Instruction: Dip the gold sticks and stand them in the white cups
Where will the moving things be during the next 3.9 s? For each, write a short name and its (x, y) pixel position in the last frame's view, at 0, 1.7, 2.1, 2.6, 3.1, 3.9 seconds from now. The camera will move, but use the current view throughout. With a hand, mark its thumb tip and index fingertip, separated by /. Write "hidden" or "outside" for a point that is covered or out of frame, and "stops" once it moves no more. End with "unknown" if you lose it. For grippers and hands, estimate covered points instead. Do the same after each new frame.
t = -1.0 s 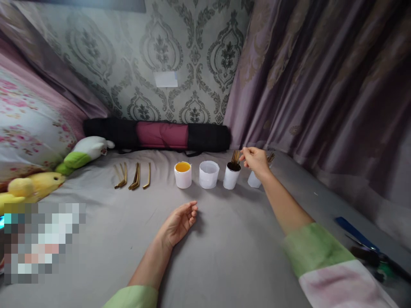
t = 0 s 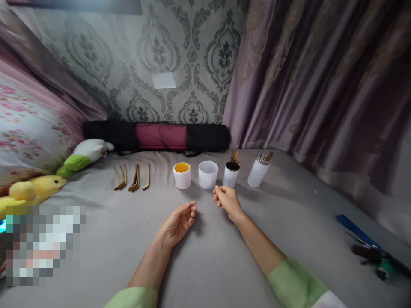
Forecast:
left hand: (191, 206)/(194, 203) (151, 186)/(150, 186) (146, 184)/(146, 185) (149, 185)/(147, 187) stops
right hand: (216, 186)/(214, 193) (213, 192)/(210, 199) stops

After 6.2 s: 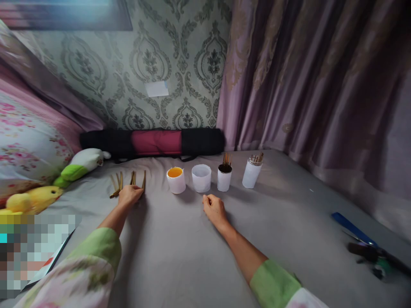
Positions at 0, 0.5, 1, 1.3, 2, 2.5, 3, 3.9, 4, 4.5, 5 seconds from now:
gold stick with bent tip: hidden (145, 182) (145, 181) (146, 182) (153, 185) (157, 186) (159, 187) (173, 177) (175, 176) (189, 177) (198, 188)
right hand: (206, 197)/(203, 204) (205, 196)/(204, 204) (205, 197)/(203, 204) (205, 197)/(203, 204) (205, 197)/(203, 204) (205, 197)/(203, 204) (205, 197)/(203, 204) (205, 197)/(202, 203) (204, 197)/(202, 203) (203, 199)/(200, 200) (201, 200)/(198, 197)

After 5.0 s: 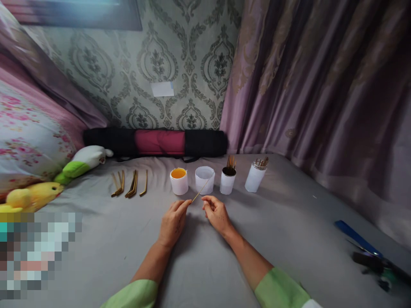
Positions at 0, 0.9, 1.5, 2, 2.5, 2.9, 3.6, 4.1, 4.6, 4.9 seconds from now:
gold stick with bent tip: (202, 190) (212, 195) (214, 196) (217, 195) (221, 193) (218, 195) stops
left hand: (186, 210)/(192, 201) (189, 213)/(196, 205) (190, 211)/(196, 204) (192, 203)/(193, 204) (197, 205)/(200, 207) (198, 207)/(202, 208) (201, 210)/(203, 208) stops
right hand: (205, 203)/(202, 199) (204, 202)/(201, 200) (206, 199)/(202, 200) (209, 197)/(206, 198) (214, 195)/(211, 197) (213, 197)/(209, 200) (214, 195)/(211, 197) (228, 186)/(223, 188) (236, 181)/(231, 183) (238, 182)/(233, 184)

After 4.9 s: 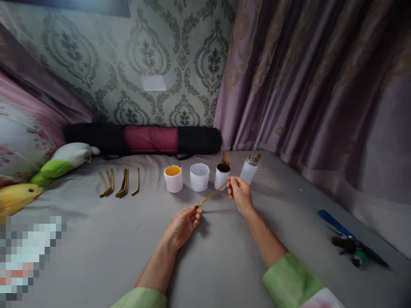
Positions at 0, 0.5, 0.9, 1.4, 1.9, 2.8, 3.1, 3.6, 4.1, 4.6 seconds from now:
gold stick with bent tip: (213, 193) (213, 193) (213, 194) (228, 177) (242, 162) (236, 160) (231, 162) (226, 163) (224, 164) (223, 164)
right hand: (232, 178)/(227, 180) (232, 178)/(228, 180) (234, 176)/(230, 178) (250, 162)/(246, 164) (266, 147)/(261, 150) (256, 144)/(251, 145) (245, 143)/(240, 146) (233, 147)/(229, 150) (228, 151)/(224, 155) (225, 153)/(222, 157)

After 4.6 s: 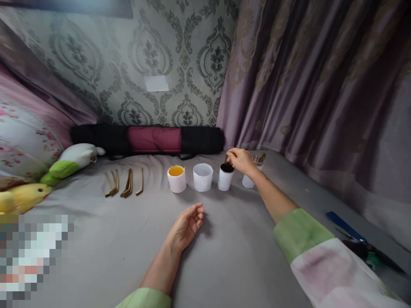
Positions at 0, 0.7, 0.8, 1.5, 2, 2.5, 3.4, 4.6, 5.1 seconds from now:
left hand: (197, 207)/(201, 205) (197, 207)/(201, 205) (197, 207)/(201, 205) (197, 207)/(201, 205) (197, 207)/(201, 205) (197, 207)/(200, 205) (197, 207)/(200, 205) (182, 199)/(182, 197) (164, 191)/(162, 190)
right hand: (229, 153)/(226, 157) (230, 152)/(228, 151) (230, 152)/(228, 151) (234, 151)/(231, 150) (239, 151)/(236, 151) (236, 161)/(234, 164) (209, 190)/(206, 194) (209, 194)/(205, 200) (209, 194)/(205, 199)

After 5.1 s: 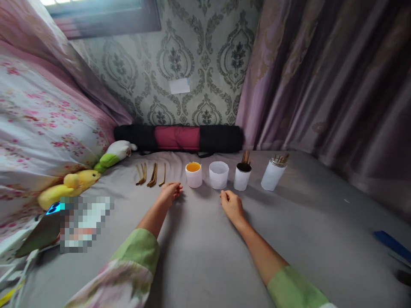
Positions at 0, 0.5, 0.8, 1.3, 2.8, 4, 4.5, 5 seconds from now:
left hand: (181, 184)/(180, 184) (166, 182)/(166, 181) (162, 182)/(163, 180) (162, 180)/(162, 180) unknown

